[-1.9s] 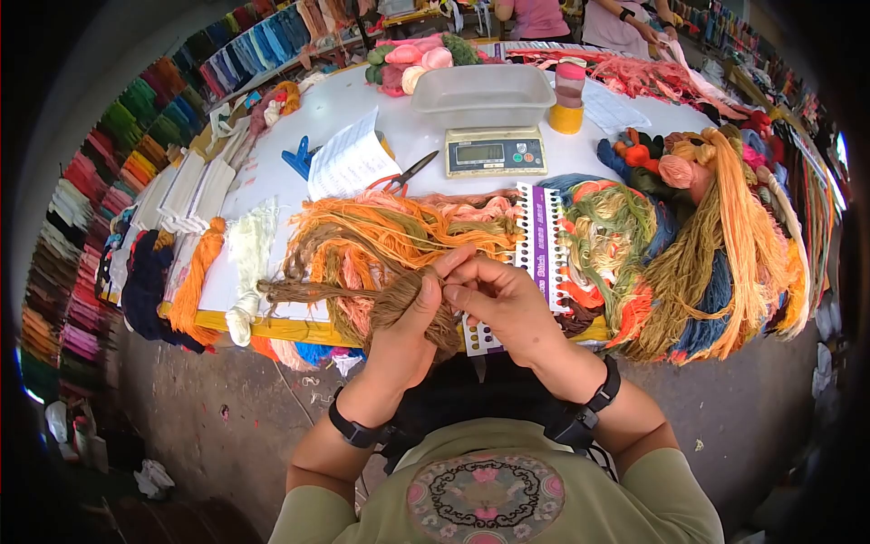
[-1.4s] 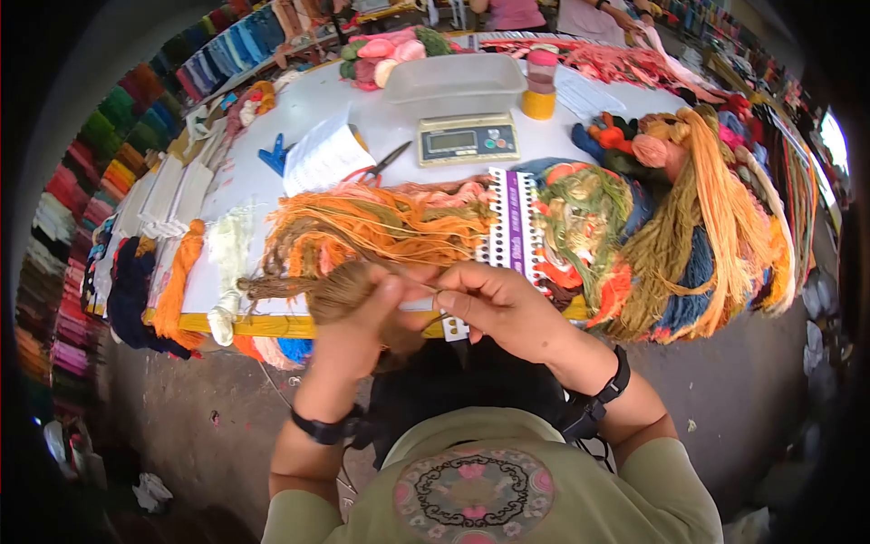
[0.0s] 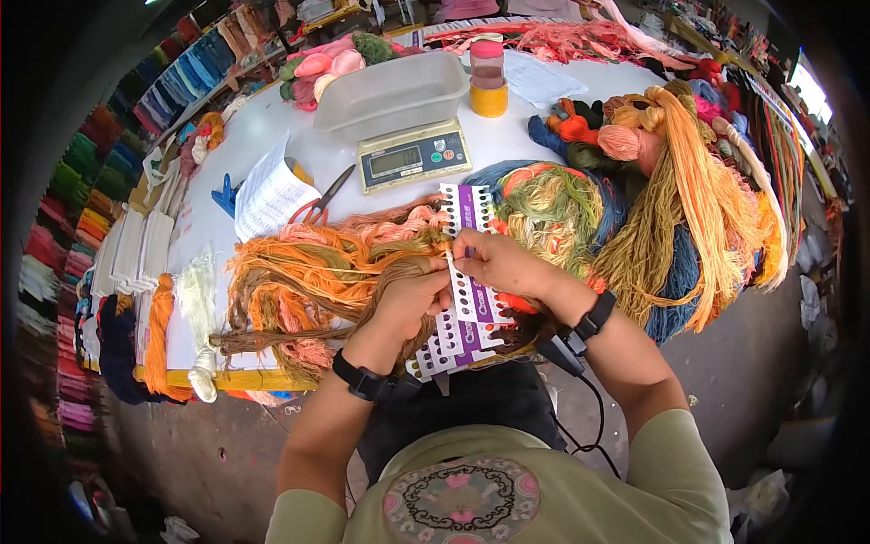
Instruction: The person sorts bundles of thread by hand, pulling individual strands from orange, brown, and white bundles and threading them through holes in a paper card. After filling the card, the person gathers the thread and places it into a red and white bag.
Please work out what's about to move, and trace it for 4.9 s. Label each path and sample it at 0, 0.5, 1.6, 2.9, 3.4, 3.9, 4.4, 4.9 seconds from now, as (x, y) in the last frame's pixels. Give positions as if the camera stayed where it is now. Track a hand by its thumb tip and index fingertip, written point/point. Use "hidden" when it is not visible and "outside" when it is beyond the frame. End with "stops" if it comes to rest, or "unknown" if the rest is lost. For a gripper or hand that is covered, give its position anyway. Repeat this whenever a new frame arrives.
brown thread bundle: (401, 279) (369, 287) (221, 361) (190, 458) (219, 463) (189, 461) (189, 405) hidden
left hand: (453, 270)/(456, 273) (414, 268)/(419, 276) (181, 322)/(185, 320) (188, 459)/(160, 433) (228, 477)/(231, 447) (164, 481)/(164, 476) (186, 412)/(184, 406) (180, 354)/(184, 347)
right hand: (458, 266)/(461, 260) (462, 271)/(465, 270) (461, 266)/(469, 272) (232, 453)/(237, 447) (214, 447)/(212, 435) (201, 407)/(206, 402) (232, 392)/(213, 373) (233, 389)/(213, 372)

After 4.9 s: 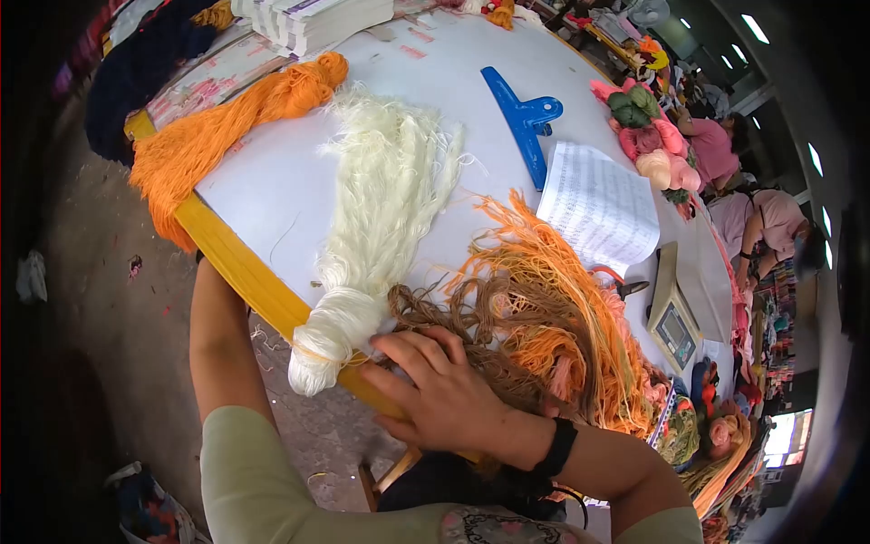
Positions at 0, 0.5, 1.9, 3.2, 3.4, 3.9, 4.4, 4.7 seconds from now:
white thread bundle: (374, 231) (374, 231) (537, 541) (619, 537) outside outside outside (606, 541)
left hand: (226, 172)/(239, 166) (215, 208)/(227, 202) outside/(524, 541) outside outside outside outside/(653, 531) (642, 541)/(645, 528)
right hand: (387, 415)/(372, 370) (388, 418)/(374, 373) outside (638, 526)/(656, 514) (622, 541)/(649, 518) outside outside (639, 540)/(640, 538)

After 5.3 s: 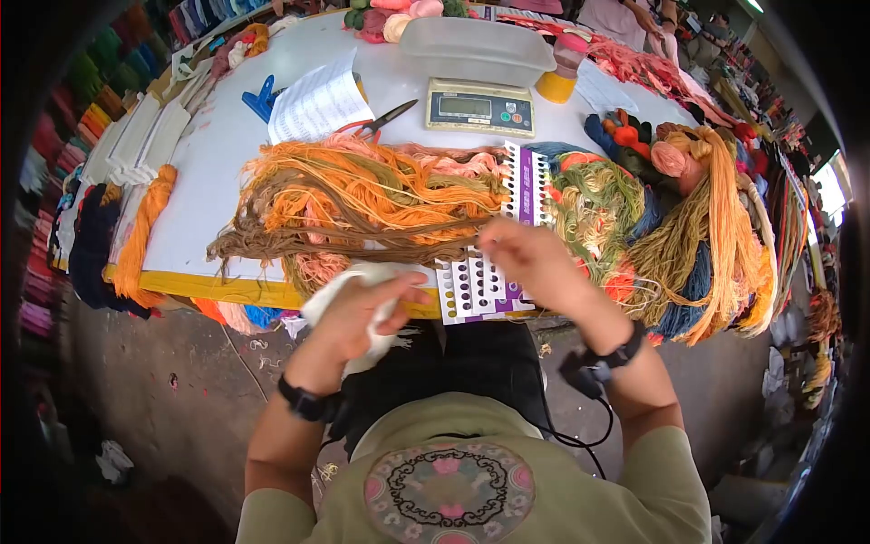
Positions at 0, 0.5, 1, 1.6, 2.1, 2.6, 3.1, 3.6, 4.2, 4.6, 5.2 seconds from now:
white thread bundle: (351, 302) (376, 283) (375, 274) (214, 303) (373, 262) (358, 264) (349, 266) (325, 271) (257, 341) (365, 288) (367, 290)
left hand: (402, 277)/(418, 279) (446, 271)/(442, 288) (437, 268)/(448, 273) (186, 257)/(197, 261) (395, 228)/(433, 213) (389, 238)/(407, 216) (370, 237)/(382, 217) (321, 221)/(326, 203) (222, 296)/(266, 294) (424, 271)/(446, 267) (417, 268)/(434, 265)
right hand: (503, 248)/(497, 242) (456, 262)/(461, 254) (448, 271)/(448, 260) (452, 280)/(455, 269) (419, 269)/(418, 263) (419, 264)/(415, 263) (421, 265)/(421, 261) (464, 258)/(461, 251) (547, 224)/(543, 228) (462, 295)/(459, 289) (465, 291)/(463, 281)

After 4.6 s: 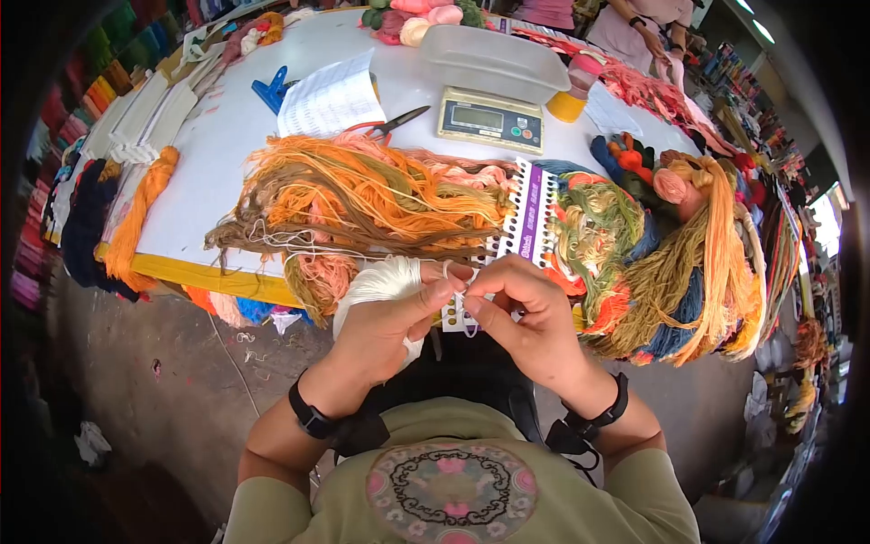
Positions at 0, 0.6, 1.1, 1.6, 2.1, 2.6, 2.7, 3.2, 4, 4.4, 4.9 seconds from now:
white thread bundle: (378, 292) (379, 294) (236, 335) (355, 278) (354, 269) (355, 268) (331, 263) (322, 281) (315, 276) (387, 279) (388, 271)
left hand: (440, 280)/(458, 277) (432, 276)/(447, 274) (174, 278)/(185, 255) (463, 278)/(460, 280) (442, 272)/(447, 274) (416, 265)/(422, 284) (320, 241)/(330, 257) (301, 233)/(370, 214) (361, 250)/(381, 255) (478, 271)/(475, 285) (460, 264)/(470, 269)
right hand: (474, 305)/(472, 299) (475, 301)/(475, 292) (720, 270)/(719, 259) (478, 271)/(480, 269) (481, 270)/(482, 267) (474, 286)/(473, 271) (474, 288)/(475, 274) (429, 280)/(430, 262) (658, 237)/(652, 233) (495, 271)/(498, 265) (497, 269)/(498, 261)

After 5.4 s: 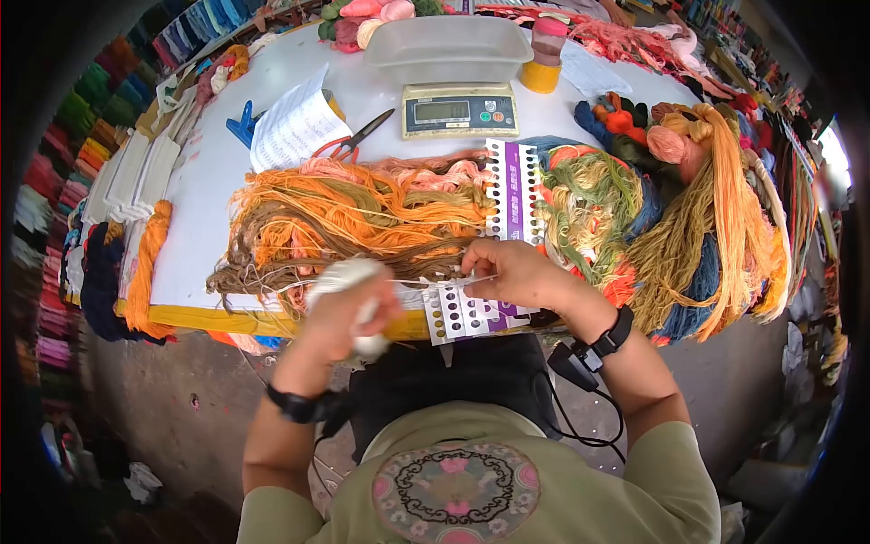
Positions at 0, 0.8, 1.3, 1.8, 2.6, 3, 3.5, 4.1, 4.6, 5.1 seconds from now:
white thread bundle: (347, 292) (349, 293) (249, 332) (376, 280) (398, 274) (406, 279) (353, 286) (318, 302) (339, 294) (264, 317)
left hand: (378, 277)/(382, 291) (370, 261)/(413, 235) (192, 267)/(208, 251) (450, 264)/(456, 275) (462, 265)/(464, 277) (478, 268)/(494, 268) (376, 271)/(376, 282) (279, 249)/(342, 210) (362, 253)/(408, 220) (189, 241)/(198, 218)
right hand: (469, 291)/(468, 270) (401, 298)/(401, 289) (718, 218)/(708, 213) (484, 260)/(485, 255) (497, 262)/(500, 257) (491, 266)/(491, 257) (492, 277)/(490, 266) (422, 287)/(424, 272) (403, 281)/(407, 279) (714, 202)/(709, 215)

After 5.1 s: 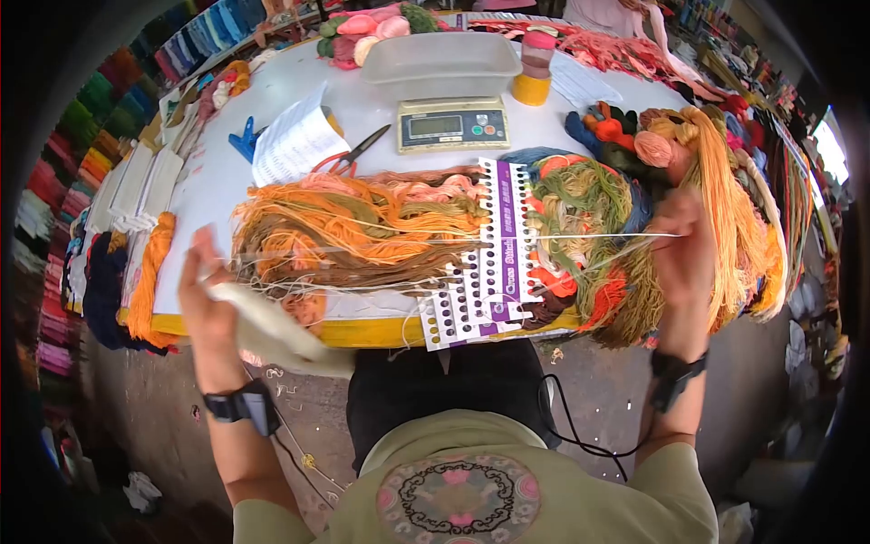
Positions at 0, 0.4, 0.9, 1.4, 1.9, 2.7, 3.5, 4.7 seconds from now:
white thread bundle: (265, 324) (376, 273) (404, 264) (399, 268) (398, 267) (269, 330) (190, 305) (29, 312)
left hand: (194, 249)/(203, 227) (450, 247)/(456, 254) (488, 248)/(486, 256) (474, 255)/(476, 259) (473, 251)/(474, 258) (208, 263)/(207, 270) (207, 278)/(215, 287) (39, 330)/(55, 367)
right hand: (697, 199)/(694, 212) (510, 246)/(509, 243) (499, 247)/(502, 244) (497, 251)/(501, 251) (499, 248)/(502, 247) (496, 274)/(495, 260) (471, 271)/(477, 242) unknown

